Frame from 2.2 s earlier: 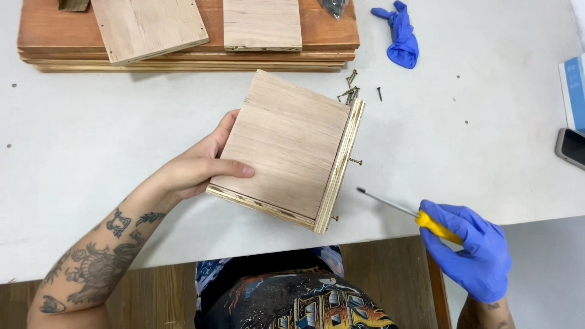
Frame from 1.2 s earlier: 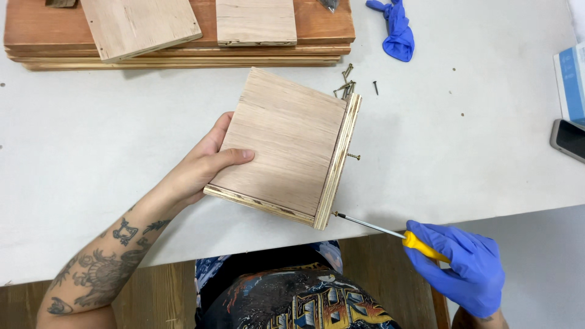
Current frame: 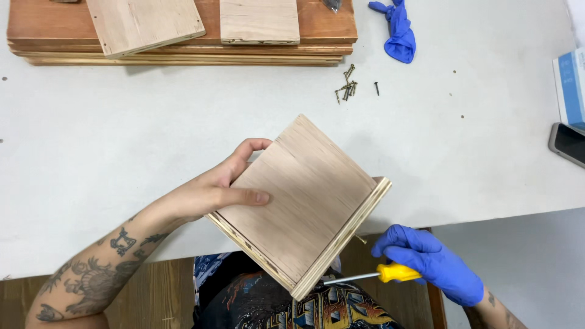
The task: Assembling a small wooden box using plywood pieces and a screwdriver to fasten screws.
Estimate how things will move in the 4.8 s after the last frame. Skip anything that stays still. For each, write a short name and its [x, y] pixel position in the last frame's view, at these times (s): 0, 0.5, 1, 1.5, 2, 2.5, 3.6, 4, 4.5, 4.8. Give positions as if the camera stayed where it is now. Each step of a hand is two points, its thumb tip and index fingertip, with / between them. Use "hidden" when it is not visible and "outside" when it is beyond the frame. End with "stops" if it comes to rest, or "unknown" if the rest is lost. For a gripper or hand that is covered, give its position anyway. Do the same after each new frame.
partly assembled plywood box: [297, 206] [269, 173] [266, 169] [267, 172] stops
yellow-handled screwdriver: [378, 274] [382, 229] [409, 220] [407, 217] [412, 221] [418, 215] [415, 210] [410, 208] [405, 203] [406, 201]
brass screw: [361, 239] [340, 185] [338, 181] [340, 181] [344, 183] [350, 181] [346, 181] [343, 182] stops
left hand: [268, 198]/[278, 151] [235, 177]/[235, 133] [234, 175]/[231, 112] [235, 177]/[229, 109] [235, 180]/[232, 110] [233, 181]/[233, 113] [234, 181]/[228, 109] stops
right hand: [388, 254]/[375, 257] [388, 248]/[384, 232] [413, 234]/[409, 219] [412, 231]/[413, 226] [416, 232]/[424, 237] [423, 230]/[420, 215] [422, 225]/[414, 203] [413, 221]/[413, 203] [410, 215]/[403, 199] [412, 217]/[408, 199]

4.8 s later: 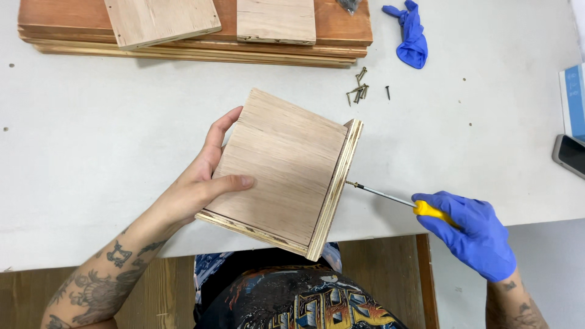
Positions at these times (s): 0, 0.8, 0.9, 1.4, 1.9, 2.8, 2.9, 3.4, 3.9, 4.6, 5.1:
yellow-handled screwdriver: [416, 207] [409, 219] [413, 220] [411, 216] [409, 212] [407, 215] [412, 213] [409, 216] [414, 214] [406, 212] [407, 215]
right hand: [422, 222]/[418, 204] [423, 226]/[410, 220] [416, 240]/[419, 220] [411, 230]/[424, 207] [414, 227]/[422, 208] [411, 243]/[411, 199] [421, 224]/[425, 204] [420, 226]/[399, 216] [419, 221]/[425, 204] [433, 224]/[415, 212] [417, 233]/[404, 223]

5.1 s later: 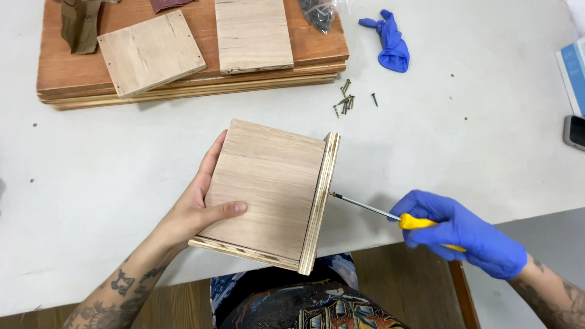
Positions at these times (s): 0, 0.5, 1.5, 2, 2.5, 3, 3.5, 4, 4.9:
partly assembled plywood box: [266, 195] [266, 197] [267, 196] [265, 193] [260, 189] stops
yellow-handled screwdriver: [401, 219] [397, 216] [393, 214] [396, 216] [385, 216] [387, 219] [385, 221] [388, 215] [386, 214]
brass screw: [332, 194] [330, 196] [329, 194] [327, 192] [322, 191] stops
left hand: [243, 206]/[226, 132] [250, 193]/[231, 134] [257, 193]/[229, 119] [258, 192]/[229, 116] [250, 185]/[229, 109] [247, 183]/[229, 108] [250, 182]/[225, 110] [246, 180]/[223, 109] [253, 191]/[223, 110]
right hand: [413, 237]/[400, 228] [431, 232]/[405, 214] [425, 222]/[402, 213] [403, 225]/[393, 228] [410, 215]/[392, 208] [395, 241]/[380, 207] [396, 232]/[382, 214] [408, 226]/[397, 195] [413, 212]/[392, 209]

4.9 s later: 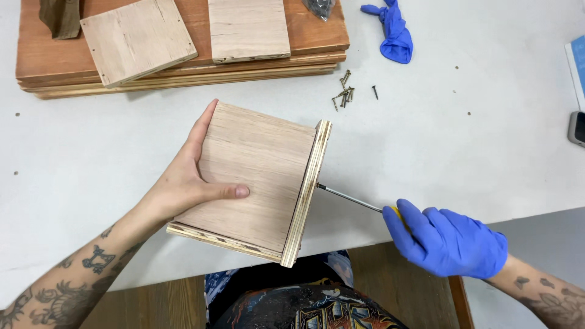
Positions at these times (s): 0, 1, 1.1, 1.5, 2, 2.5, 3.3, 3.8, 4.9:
partly assembled plywood box: [252, 182] [253, 185] [253, 185] [255, 183] [254, 184] [252, 183] [250, 181] [251, 171] [249, 170]
yellow-handled screwdriver: [384, 212] [385, 215] [386, 214] [387, 215] [386, 218] [386, 214] [387, 207] [386, 219] [369, 252]
brass screw: [317, 185] [316, 186] [317, 186] [320, 186] [319, 187] [317, 185] [316, 183] [312, 175] [309, 172]
left hand: [244, 187]/[214, 100] [248, 192]/[219, 105] [248, 192]/[219, 105] [250, 187]/[222, 103] [255, 162]/[242, 125] [246, 163]/[236, 124] [244, 181]/[229, 137] [213, 201]/[188, 125] [220, 218]/[217, 190]
right hand: [412, 210]/[390, 207] [398, 225]/[390, 207] [395, 225]/[388, 211] [398, 234]/[398, 204] [404, 225]/[386, 205] [398, 236]/[387, 213] [393, 213]/[387, 202] [397, 235]/[385, 215] [382, 259]/[374, 238]

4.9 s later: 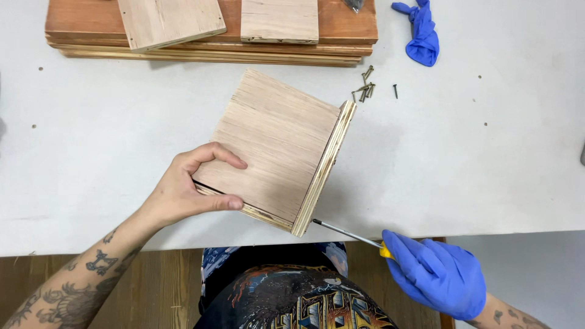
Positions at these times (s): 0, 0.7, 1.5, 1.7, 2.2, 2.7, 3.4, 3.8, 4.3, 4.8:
partly assembled plywood box: [274, 154] [274, 158] [275, 132] [272, 116] [274, 119] [281, 118] [294, 122] [294, 144] [274, 136] [285, 133]
yellow-handled screwdriver: [383, 249] [381, 249] [390, 229] [389, 231] [376, 223] [378, 216] [444, 103] [378, 57] [397, 68] [404, 90]
brass screw: [335, 162] [336, 165] [338, 138] [336, 119] [338, 120] hidden hidden hidden hidden hidden
left hand: [241, 198]/[240, 170] [241, 224]/[233, 188] [244, 199]/[227, 158] [247, 184]/[230, 146] [250, 183]/[231, 146] [255, 185]/[234, 148] [260, 193]/[254, 167] [257, 201]/[237, 207] [233, 177]/[224, 169] [210, 263]/[202, 258]
right hand: [394, 256]/[390, 235] [387, 253]/[372, 260] [398, 247]/[387, 222] [399, 242]/[391, 217] [387, 230]/[376, 210] [383, 223]/[369, 214] [403, 124]/[403, 119] [363, 67]/[347, 33] [369, 81]/[363, 56] [364, 115]/[366, 91]

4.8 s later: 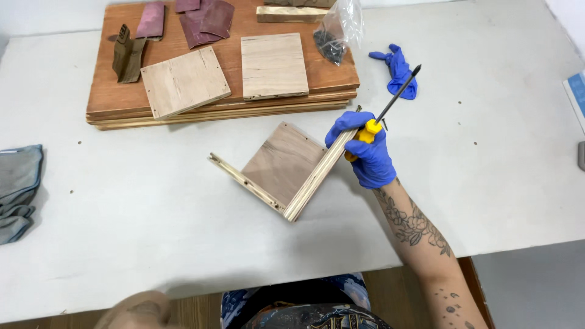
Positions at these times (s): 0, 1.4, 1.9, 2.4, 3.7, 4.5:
partly assembled plywood box: [285, 169] [304, 166] stops
yellow-handled screwdriver: [376, 122] [333, 226] [408, 123] [387, 116] [391, 206] [367, 208]
plain rectangular plywood panel: [274, 66] [274, 66] [283, 62] [262, 45] [206, 187] [270, 213]
left hand: [225, 297]/[218, 291] [233, 148]/[242, 132] [281, 117]/[275, 57] [251, 72]/[251, 45] [215, 172]/[226, 169] [258, 193]/[264, 183]
right hand: [345, 146]/[345, 127] [317, 217]/[302, 198] [397, 136]/[396, 125] [384, 125]/[389, 122] [340, 197]/[356, 196] [326, 199]/[341, 195]

